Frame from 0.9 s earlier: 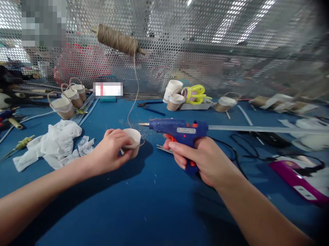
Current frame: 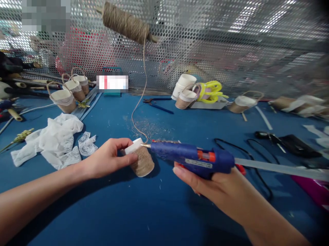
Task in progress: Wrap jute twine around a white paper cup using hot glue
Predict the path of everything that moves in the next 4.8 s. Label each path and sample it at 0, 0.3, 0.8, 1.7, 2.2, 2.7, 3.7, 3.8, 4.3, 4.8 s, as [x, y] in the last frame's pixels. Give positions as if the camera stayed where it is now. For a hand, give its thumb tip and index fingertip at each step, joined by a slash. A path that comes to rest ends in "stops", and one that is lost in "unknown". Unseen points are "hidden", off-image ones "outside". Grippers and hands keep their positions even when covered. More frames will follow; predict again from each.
blue hot glue gun: [195, 159] [194, 156] [195, 165] [194, 169] [193, 170] [190, 173] [194, 175] [192, 176] [194, 176] [190, 180]
left hand: [138, 156]/[135, 159] [141, 161]/[141, 160] [138, 153]/[136, 159] [139, 154]/[138, 162] [139, 154]/[140, 156] [137, 160]/[151, 142] [137, 161]/[142, 146] stops
right hand: [175, 169]/[177, 176] [176, 166]/[180, 179] [173, 173]/[171, 168] [174, 176]/[170, 165] [175, 181]/[172, 169] [175, 179]/[169, 174] [178, 177]/[176, 183] [179, 176]/[177, 186] [177, 177]/[173, 183] [173, 178]/[173, 189]

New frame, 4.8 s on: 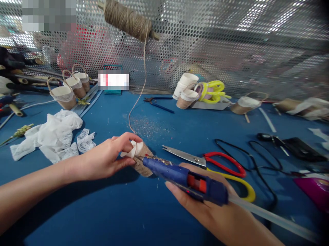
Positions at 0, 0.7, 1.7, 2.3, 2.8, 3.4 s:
blue hot glue gun: [188, 180] [187, 179] [193, 171] [192, 170] [193, 173] [192, 169]
left hand: [134, 159]/[141, 145] [134, 159]/[142, 144] [131, 159]/[142, 145] [131, 159]/[141, 146] [132, 159]/[143, 146] [130, 159]/[139, 152]
right hand: [170, 177]/[169, 188] [173, 181]/[169, 184] [176, 177]/[176, 166] [177, 177]/[176, 166] [176, 182]/[174, 167] [175, 177]/[172, 165]

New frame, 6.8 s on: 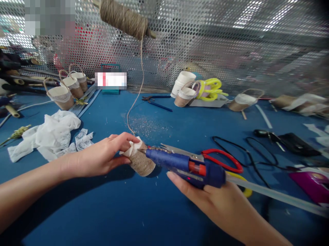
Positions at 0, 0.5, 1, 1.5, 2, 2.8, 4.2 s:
twine-wrapped white paper cup: [140, 159] [139, 157] [141, 158] [141, 158] [138, 156] [143, 164] [149, 176]
blue hot glue gun: [188, 167] [183, 173] [187, 158] [188, 140] [174, 121] [173, 127] [173, 127]
strand of jute twine: [136, 99] [136, 99] [136, 99] [136, 99] [136, 99] [135, 92] [143, 97]
left hand: [129, 158]/[141, 144] [128, 158]/[141, 144] [128, 158]/[138, 146] [128, 157]/[139, 145] [123, 156]/[138, 149] [128, 162]/[144, 144] [134, 175]/[151, 140]
right hand: [171, 177]/[170, 165] [168, 181]/[166, 173] [173, 167]/[187, 185] [174, 150]/[176, 151] [170, 123]/[175, 132] [153, 124]/[151, 129] [152, 140]/[153, 147]

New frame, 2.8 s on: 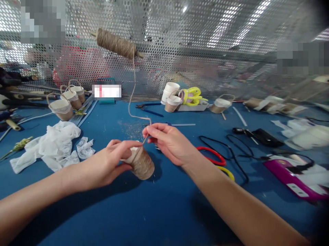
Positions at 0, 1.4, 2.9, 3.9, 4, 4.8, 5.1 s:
twine-wrapped white paper cup: [141, 163] [146, 170] [143, 165] [142, 170] [138, 169] [144, 162] [144, 165]
strand of jute twine: [130, 103] [137, 106] [137, 110] stops
left hand: [127, 162]/[140, 145] [133, 172]/[146, 141] [139, 166]/[136, 167] [144, 172]/[141, 163] [134, 150]/[135, 147] [128, 148]/[127, 152] [137, 159]/[142, 152]
right hand: [146, 128]/[145, 132] [147, 142]/[148, 148] [147, 147]/[146, 151] [143, 149]/[145, 154] [144, 149]/[145, 154] [148, 141]/[150, 147] [146, 143]/[148, 149]

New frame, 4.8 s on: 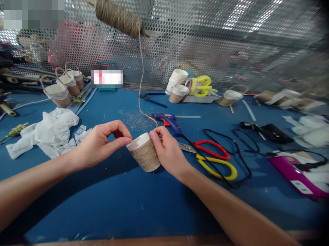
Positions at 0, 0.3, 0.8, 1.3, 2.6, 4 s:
twine-wrapped white paper cup: [145, 152] [145, 156] [145, 155] [147, 152] [155, 142] [182, 130]
strand of jute twine: [139, 96] [137, 96] [137, 96] [138, 95] [143, 91] [159, 70]
left hand: [128, 138]/[127, 142] [138, 149]/[143, 142] [134, 146]/[132, 152] [133, 145]/[126, 154] [116, 145]/[112, 148] outside/[231, 233]
right hand: [151, 131]/[152, 138] [148, 133]/[150, 140] [148, 133]/[150, 141] [151, 130]/[154, 139] [164, 122]/[163, 130] [199, 108]/[197, 122]

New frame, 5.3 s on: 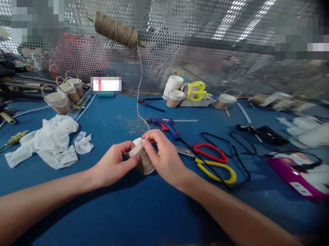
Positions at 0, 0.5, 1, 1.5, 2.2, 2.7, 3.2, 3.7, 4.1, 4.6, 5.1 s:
twine-wrapped white paper cup: [143, 157] [143, 157] [141, 161] [145, 151] [135, 149] [137, 150] [137, 151] stops
blue hot glue gun: [166, 124] [166, 124] [166, 124] [165, 125] [179, 128] [172, 144] [173, 153] [174, 153] [175, 150] [175, 149] [176, 145]
strand of jute twine: [138, 96] [136, 98] [133, 99] [131, 97] stops
left hand: [141, 157]/[137, 160] [141, 159]/[137, 161] [140, 154]/[136, 161] [137, 151]/[134, 157] [129, 148]/[122, 154] [130, 149]/[129, 155] [130, 149]/[131, 154] [130, 150]/[131, 153] [129, 151]/[130, 153] stops
right hand: [146, 140]/[146, 143] [145, 141]/[147, 146] [142, 144]/[142, 146] [166, 129]/[170, 132] [169, 142]/[166, 141] [163, 154]/[177, 170] [165, 161]/[163, 161] [163, 161]/[163, 158] [166, 160]/[169, 170] [167, 159]/[169, 169] [169, 154]/[167, 164]

